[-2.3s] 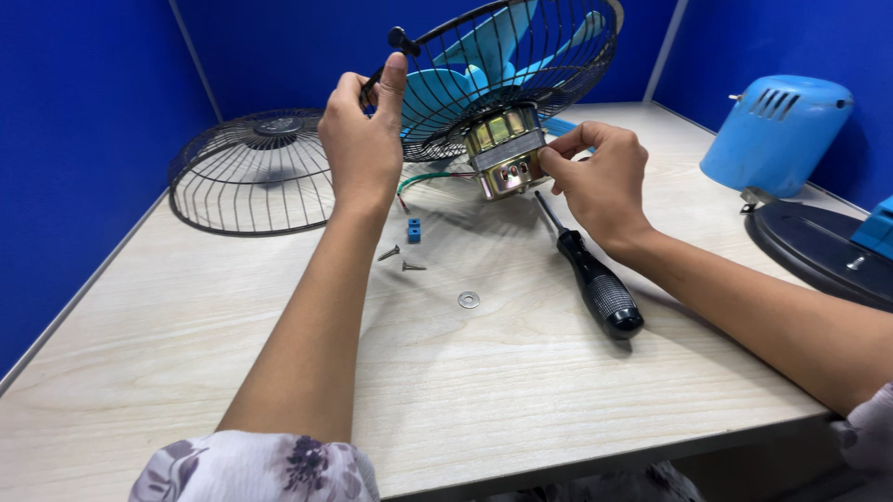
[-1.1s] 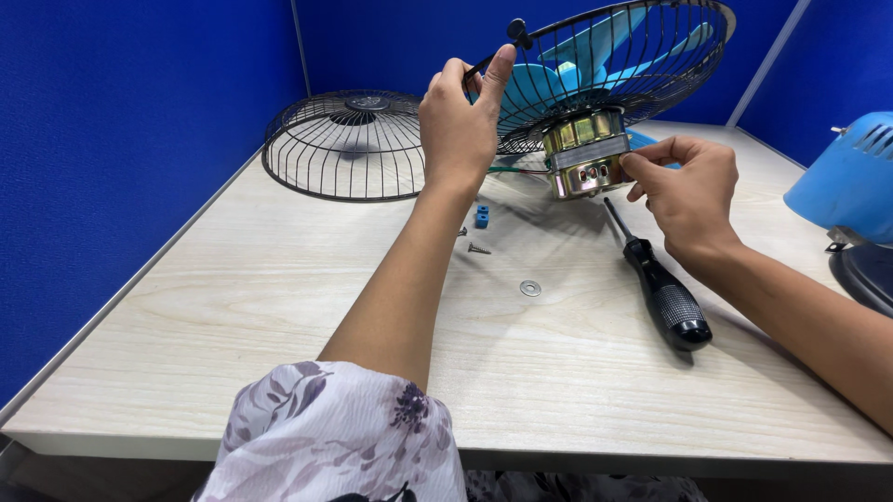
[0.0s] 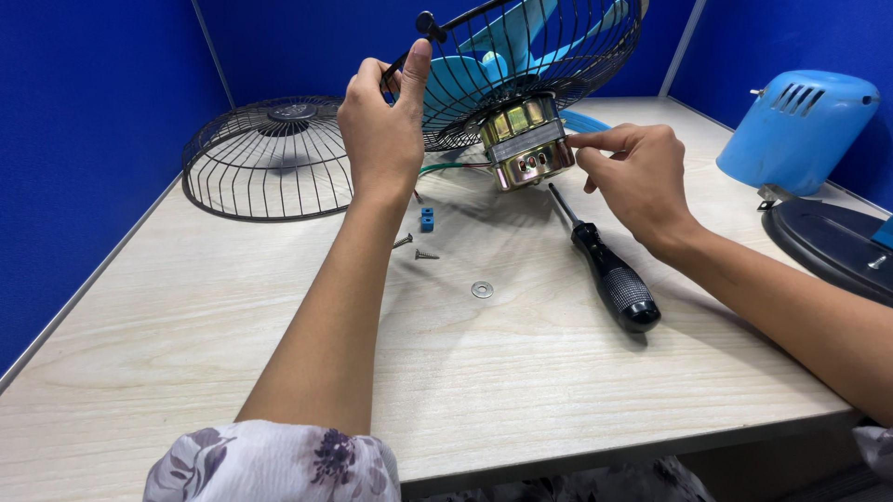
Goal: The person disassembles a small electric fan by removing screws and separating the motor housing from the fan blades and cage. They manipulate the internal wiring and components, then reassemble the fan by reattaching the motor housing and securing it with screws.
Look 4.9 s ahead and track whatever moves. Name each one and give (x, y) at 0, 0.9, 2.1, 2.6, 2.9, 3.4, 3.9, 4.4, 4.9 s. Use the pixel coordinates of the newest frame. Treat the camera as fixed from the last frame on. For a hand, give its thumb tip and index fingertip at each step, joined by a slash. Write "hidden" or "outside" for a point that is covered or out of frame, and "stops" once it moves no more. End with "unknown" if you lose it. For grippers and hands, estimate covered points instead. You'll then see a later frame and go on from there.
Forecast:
left hand: (430, 50)/(410, 104) (432, 51)/(410, 104) (430, 51)/(410, 105) (431, 52)/(411, 106) (430, 52)/(410, 105) (430, 53)/(410, 104) (430, 52)/(410, 106) (430, 52)/(409, 104) (528, 103)/(489, 69)

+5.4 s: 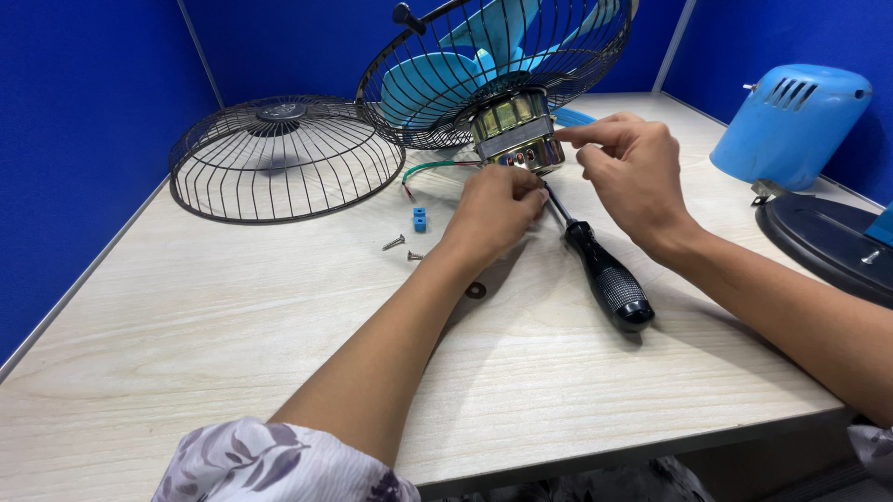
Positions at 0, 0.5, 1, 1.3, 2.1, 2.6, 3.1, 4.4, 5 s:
left hand: (543, 194)/(543, 194) (531, 174)/(556, 172) (467, 149)/(551, 158) (461, 146)/(544, 159) (458, 143)/(541, 159) (458, 139)/(540, 161) (459, 139)/(538, 162) (430, 228)/(431, 218) (435, 205)/(436, 199)
right hand: (587, 157)/(561, 134) (585, 157)/(561, 132) (590, 150)/(565, 132) (588, 152)/(562, 130) (596, 150)/(568, 128) (583, 157)/(560, 133) (594, 150)/(566, 128) (574, 133)/(564, 119) (547, 112)/(553, 105)

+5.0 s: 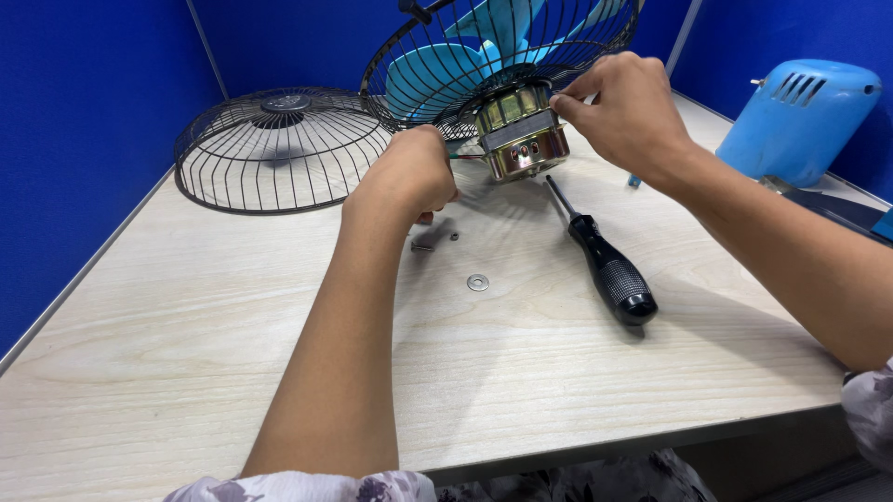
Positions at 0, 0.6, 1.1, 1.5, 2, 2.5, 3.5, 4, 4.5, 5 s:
thick silver bolt: hidden hidden hidden hidden hidden hidden (507, 120) (466, 180) (426, 238) (438, 241)
left hand: (441, 196)/(442, 190) (441, 200)/(446, 183) (482, 140)/(492, 117) (514, 149)/(520, 121) (520, 146)/(523, 126) (524, 148)/(526, 146) (501, 112)/(504, 111) (483, 143)/(473, 148) (417, 234)/(394, 233) (445, 156)/(424, 167)
right hand: (556, 100)/(562, 93) (542, 99)/(568, 96) (564, 147)/(571, 102) (557, 130)/(557, 83) (559, 132)/(548, 100) (549, 140)/(546, 94) (533, 145)/(514, 131) (520, 150)/(517, 113) (534, 136)/(527, 108) (604, 134)/(592, 114)

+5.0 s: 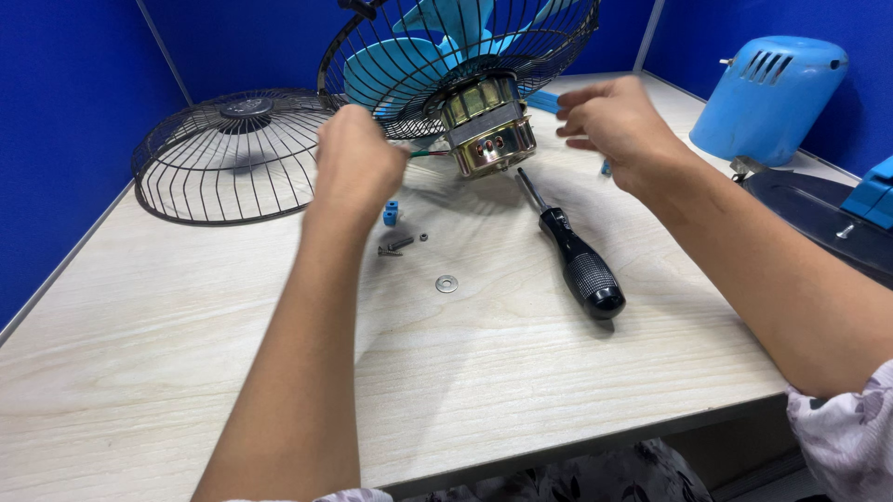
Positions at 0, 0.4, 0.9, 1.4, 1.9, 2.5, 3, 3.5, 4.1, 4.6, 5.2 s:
fan head with metal motor, blue blades and black rear cage: (470, 68) (466, 66) (453, 69) (443, 73) stops
left hand: (410, 154)/(390, 166) (468, 129)/(463, 155) (490, 145)/(460, 158) (451, 133)/(443, 149) (458, 134)/(437, 156) (461, 133)/(443, 152) (463, 129)/(427, 156) (433, 138)/(515, 188) (377, 136)/(446, 168) (383, 134)/(465, 168) (388, 138)/(471, 170)
right hand: (570, 124)/(558, 103) (536, 156)/(527, 131) (548, 149)/(521, 129) (517, 147)/(499, 147) (493, 164)/(476, 157) (506, 166)/(484, 153) (517, 159)/(491, 148) (517, 166)/(493, 150) (524, 163)/(495, 149) (517, 171)/(489, 150) (521, 156)/(489, 139)

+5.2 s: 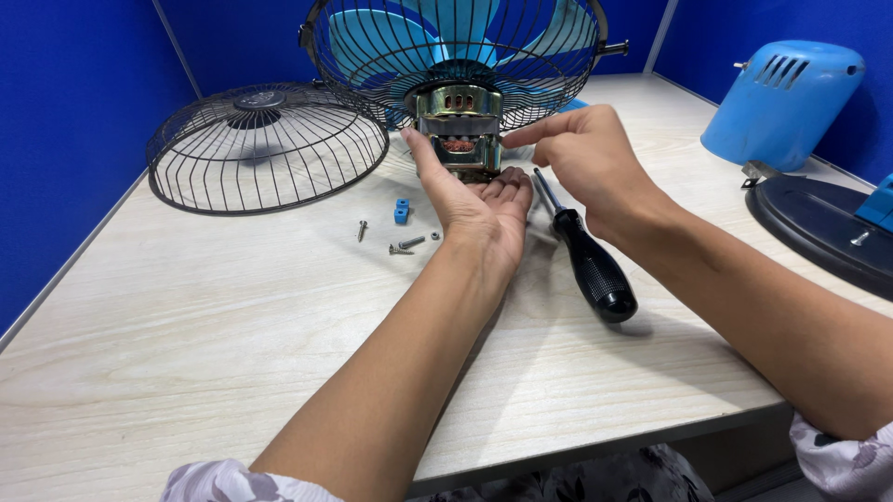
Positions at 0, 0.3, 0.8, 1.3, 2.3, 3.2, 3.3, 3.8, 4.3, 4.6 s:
left hand: (403, 136)/(483, 170) (395, 138)/(491, 167) (391, 139)/(484, 175) (390, 139)/(485, 171) (388, 141)/(488, 162) (426, 156)/(444, 165) (374, 152)/(385, 162) (378, 195)/(373, 199) (387, 219)/(383, 220) (381, 203)/(381, 206)
right hand: (536, 157)/(503, 139) (537, 158)/(502, 140) (532, 167)/(502, 143) (535, 161)/(500, 143) (527, 170)/(498, 146) (547, 146)/(513, 130) (550, 145)/(514, 132) (549, 148)/(515, 134) stops

